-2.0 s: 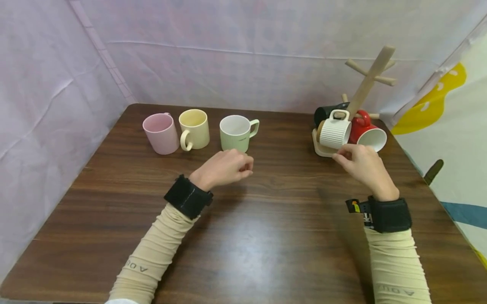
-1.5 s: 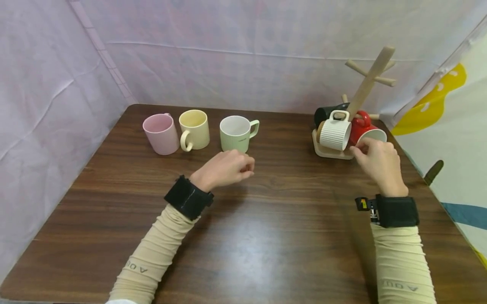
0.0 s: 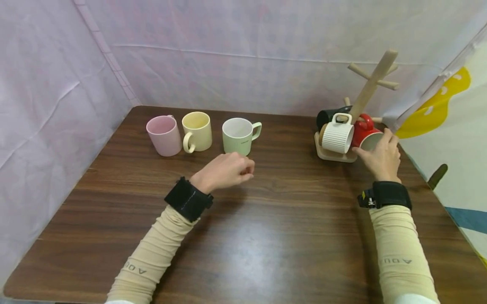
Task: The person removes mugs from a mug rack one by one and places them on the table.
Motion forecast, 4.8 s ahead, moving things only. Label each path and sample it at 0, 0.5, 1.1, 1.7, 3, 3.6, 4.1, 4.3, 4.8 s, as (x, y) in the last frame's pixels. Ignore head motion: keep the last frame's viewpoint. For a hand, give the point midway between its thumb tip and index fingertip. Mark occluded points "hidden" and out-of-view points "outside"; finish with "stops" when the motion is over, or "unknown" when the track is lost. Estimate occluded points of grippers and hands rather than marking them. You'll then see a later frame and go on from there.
red mug: (367, 135) (368, 135) (371, 133) (378, 135) (387, 145) (383, 152) (381, 153) (377, 154) (368, 154)
right hand: (367, 138) (367, 139) (371, 138) (378, 138) (401, 132) (397, 135) (394, 139) (390, 141) (382, 138)

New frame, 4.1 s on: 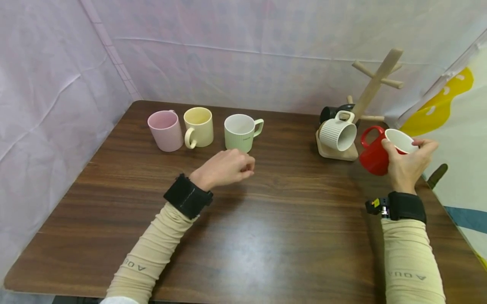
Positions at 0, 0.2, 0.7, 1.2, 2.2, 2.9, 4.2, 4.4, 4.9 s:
red mug: (384, 152) (379, 153) (371, 153) (364, 153) (336, 158) (321, 165) (297, 176) (296, 175) (291, 175)
left hand: (247, 173) (248, 173) (249, 173) (249, 173) (253, 172) (262, 165) (272, 175) (271, 174) (267, 173)
right hand: (396, 139) (392, 140) (385, 137) (381, 135) (347, 142) (329, 147) (304, 159) (302, 158) (317, 145)

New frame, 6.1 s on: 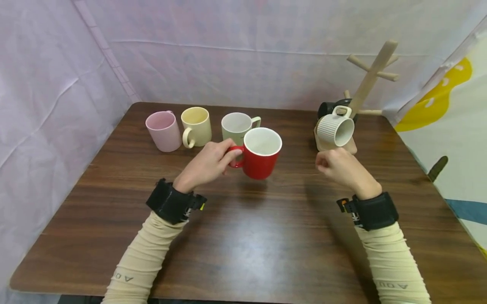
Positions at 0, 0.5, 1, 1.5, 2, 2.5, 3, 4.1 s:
red mug: (260, 153) (233, 149) (200, 143) (188, 142) (176, 145) (165, 145) (166, 149) (165, 151)
left hand: (237, 156) (213, 157) (181, 154) (168, 154) (156, 156) (145, 156) (147, 158) (146, 160)

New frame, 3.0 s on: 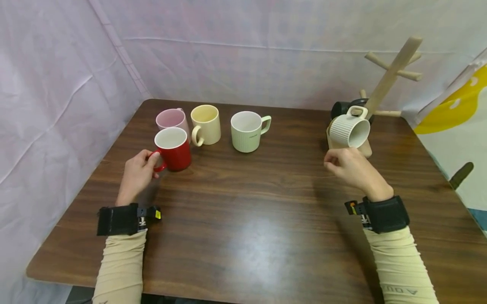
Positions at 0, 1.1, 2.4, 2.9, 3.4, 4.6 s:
left hand: (157, 156) (156, 158) (154, 154) (170, 134) (232, 136) (231, 158)
right hand: (323, 164) (322, 164) (331, 160) (334, 160) (337, 157) (338, 157)

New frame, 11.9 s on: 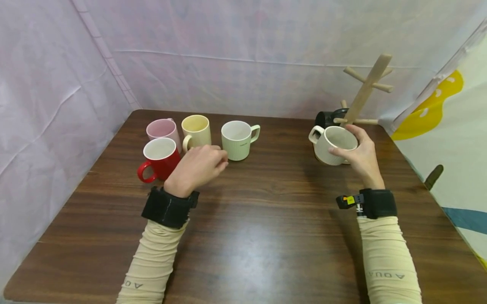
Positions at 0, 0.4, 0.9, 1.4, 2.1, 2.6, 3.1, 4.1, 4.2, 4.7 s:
white ribbed mug: (334, 145) (333, 146) (328, 147) (321, 150) (314, 154) (311, 157) (305, 163) (293, 170) (291, 171) (288, 173)
left hand: (223, 163) (223, 163) (224, 163) (225, 162) (227, 162) (232, 163) (240, 167) (254, 168) (256, 168) (260, 173)
right hand: (336, 137) (333, 138) (329, 140) (323, 142) (317, 146) (314, 149) (306, 154) (293, 162) (292, 163) (288, 166)

